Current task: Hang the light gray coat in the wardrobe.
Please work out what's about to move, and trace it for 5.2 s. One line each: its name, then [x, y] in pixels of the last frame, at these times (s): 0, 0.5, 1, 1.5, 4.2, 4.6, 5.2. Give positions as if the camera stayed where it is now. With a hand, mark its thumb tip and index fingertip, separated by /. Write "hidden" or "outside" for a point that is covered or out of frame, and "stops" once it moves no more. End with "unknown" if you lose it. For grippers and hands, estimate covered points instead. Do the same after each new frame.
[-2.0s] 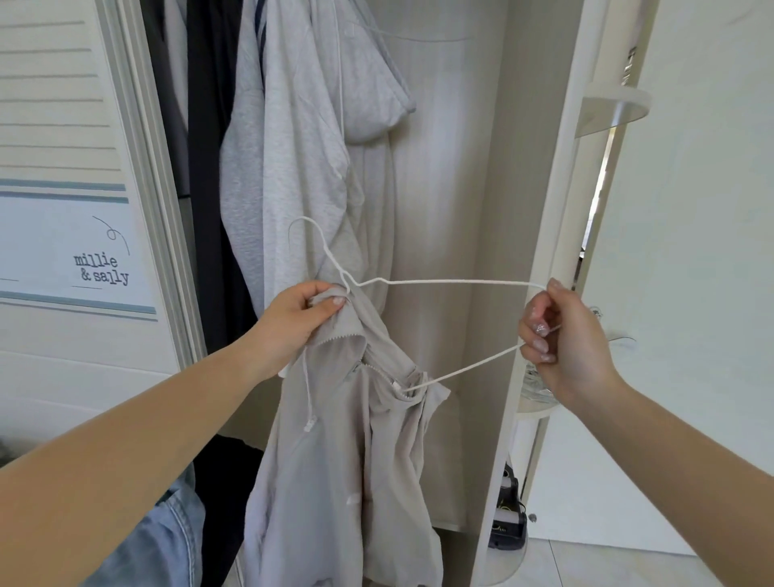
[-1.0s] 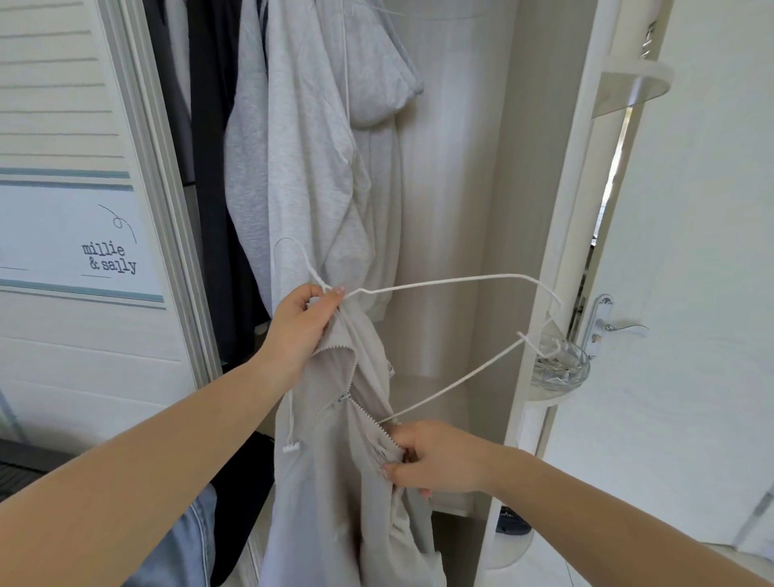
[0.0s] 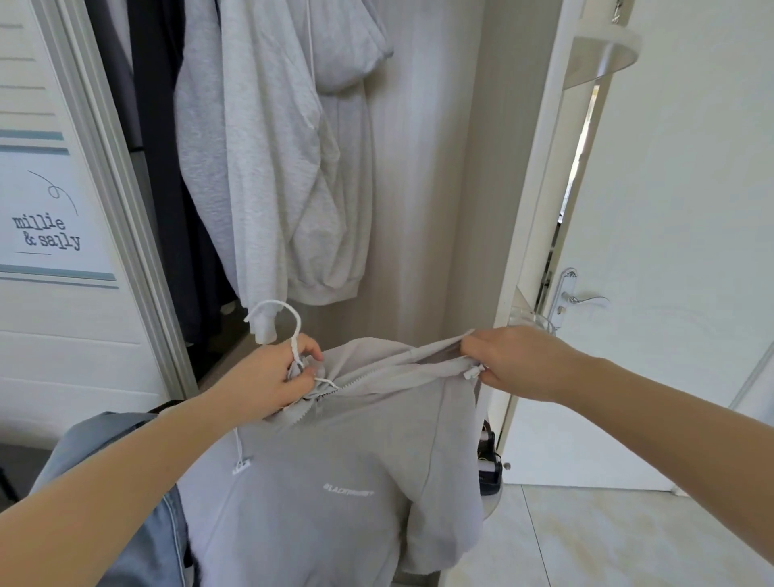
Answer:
light gray hooded coat: [345, 472] [375, 474] [387, 462] [397, 479] [324, 56] [342, 36] [340, 32]
white wire hanger: [324, 385] [369, 332] [379, 321] [413, 350] outside outside outside
left hand: [318, 368]/[322, 363] [363, 318]/[356, 311] [322, 335]/[341, 365] [307, 316]/[297, 346] unknown
right hand: [474, 362]/[472, 359] [425, 359]/[422, 348] [481, 335]/[476, 336] [451, 359]/[439, 363] outside outside outside

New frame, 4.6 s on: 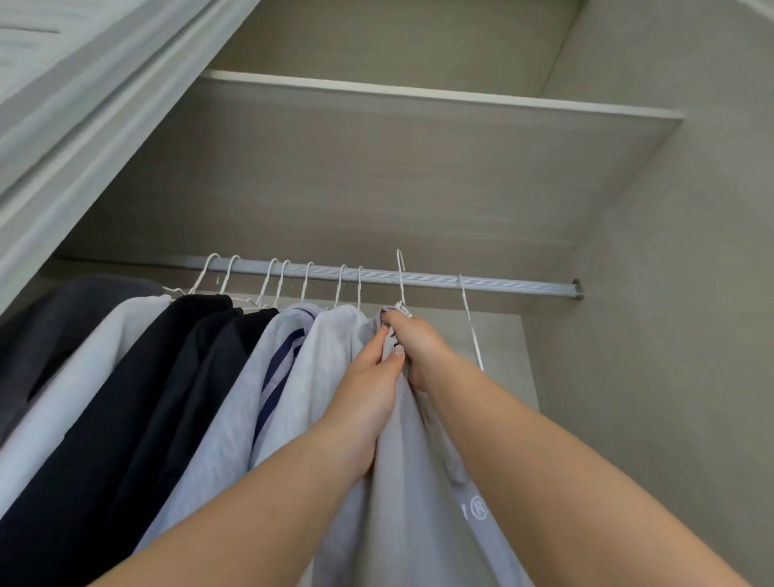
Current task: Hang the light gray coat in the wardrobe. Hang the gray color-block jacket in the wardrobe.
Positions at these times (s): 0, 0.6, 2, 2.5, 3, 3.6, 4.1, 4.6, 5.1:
right hand: [383, 321]/[381, 328] [383, 302]/[394, 294] unknown

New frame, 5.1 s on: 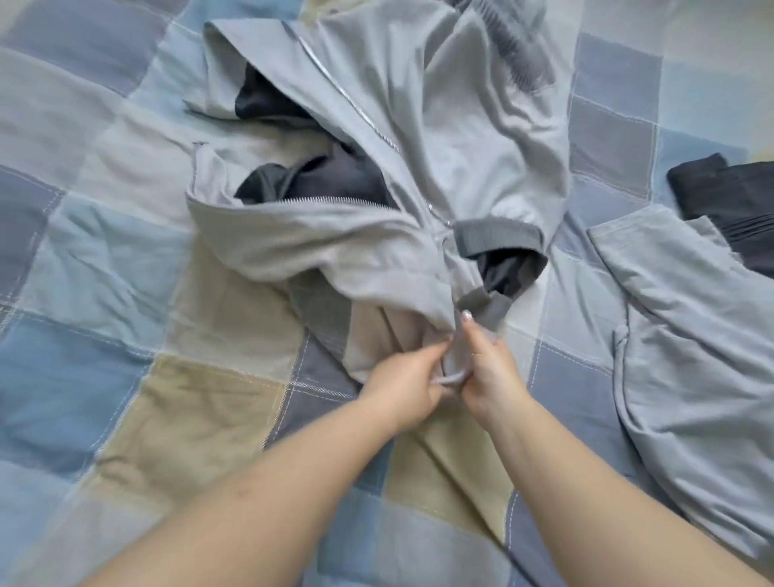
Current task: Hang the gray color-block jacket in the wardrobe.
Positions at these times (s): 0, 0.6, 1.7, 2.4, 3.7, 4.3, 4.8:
gray color-block jacket: [387, 194] [492, 221] hidden hidden hidden hidden hidden
left hand: [448, 380]/[457, 328] outside unknown
right hand: [458, 318]/[457, 315] outside unknown

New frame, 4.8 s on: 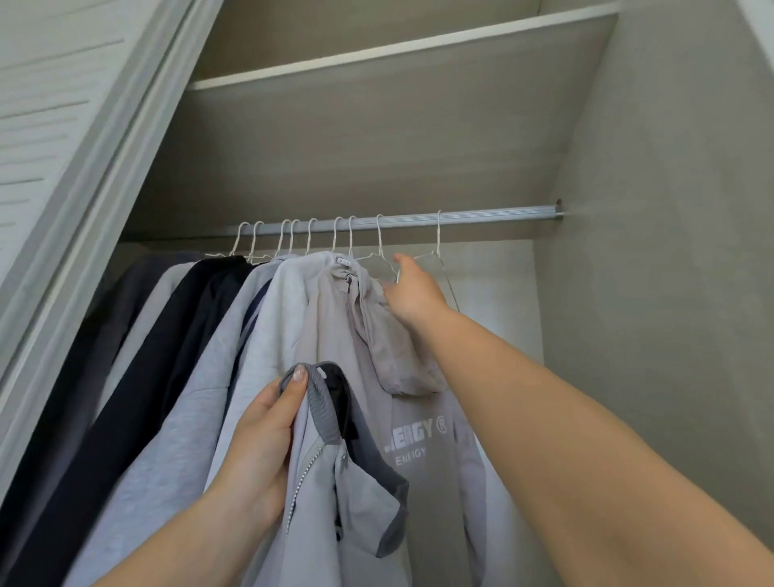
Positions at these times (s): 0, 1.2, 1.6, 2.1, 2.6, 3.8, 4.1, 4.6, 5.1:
gray color-block jacket: [333, 496] outside hidden hidden hidden hidden hidden hidden hidden
left hand: [307, 370]/[330, 370] outside outside outside outside outside unknown
right hand: [387, 286]/[395, 256] outside unknown

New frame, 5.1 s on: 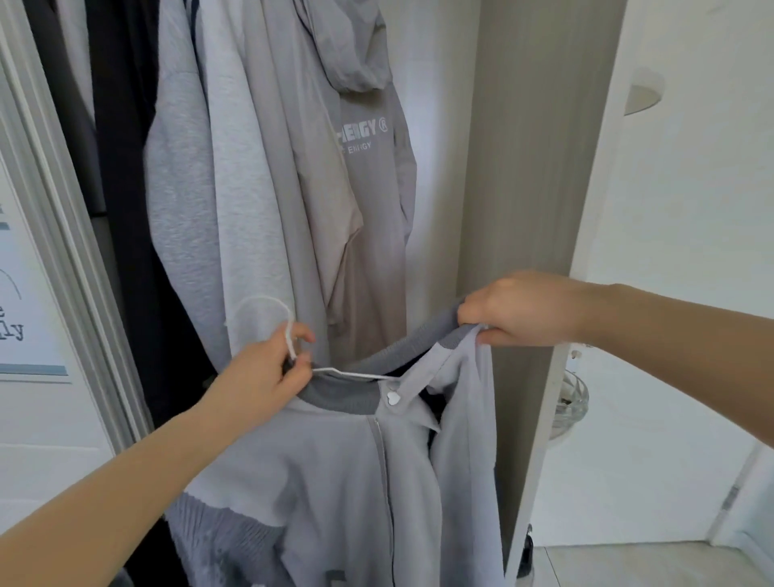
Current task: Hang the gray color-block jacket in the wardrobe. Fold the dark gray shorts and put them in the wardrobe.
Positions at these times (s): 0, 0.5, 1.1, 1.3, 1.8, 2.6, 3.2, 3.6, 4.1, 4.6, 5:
gray color-block jacket: [357, 478] [369, 462] [401, 435] [440, 422] [462, 287] [387, 67] [349, 67] [325, 57] hidden hidden hidden
white wire hanger: [327, 370] [379, 299] [419, 271] [435, 234] [444, 61] outside outside outside hidden hidden hidden
left hand: [313, 358]/[317, 347] [347, 315]/[339, 303] [322, 261]/[333, 253] [373, 239]/[386, 230] [430, 122]/[444, 96] outside [325, 68]/[300, 13] [282, 103]/[255, 60] outside unknown
right hand: [466, 337]/[463, 326] [444, 355]/[436, 343] [468, 366]/[447, 349] [484, 315]/[453, 290] [426, 111]/[419, 93] outside outside outside outside unknown

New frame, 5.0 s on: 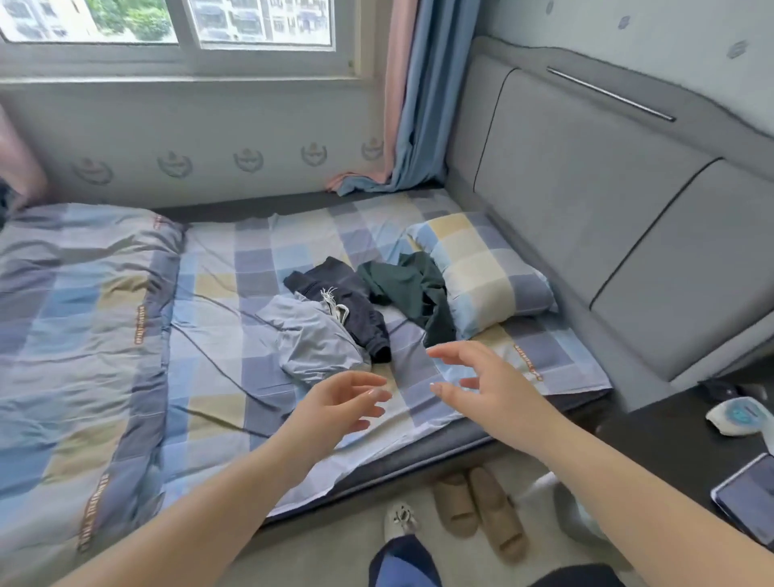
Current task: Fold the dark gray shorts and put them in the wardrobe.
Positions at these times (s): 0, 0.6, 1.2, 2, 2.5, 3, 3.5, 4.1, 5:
dark gray shorts: [345, 303] [345, 303] [350, 303] [343, 261] [262, 226] [180, 290] [161, 322] [81, 354] [111, 371]
left hand: [376, 390]/[386, 386] [347, 332]/[350, 331] [377, 353]/[369, 335] [338, 208]/[335, 204] [146, 47]/[136, 59] outside outside outside [21, 404]/[4, 400]
right hand: [429, 382]/[422, 351] [397, 333]/[397, 326] [382, 346]/[376, 338] [345, 231]/[347, 223] [339, 240]/[338, 245] [286, 190]/[269, 190] [272, 166]/[252, 168] [143, 228]/[135, 237] [60, 435]/[74, 430]

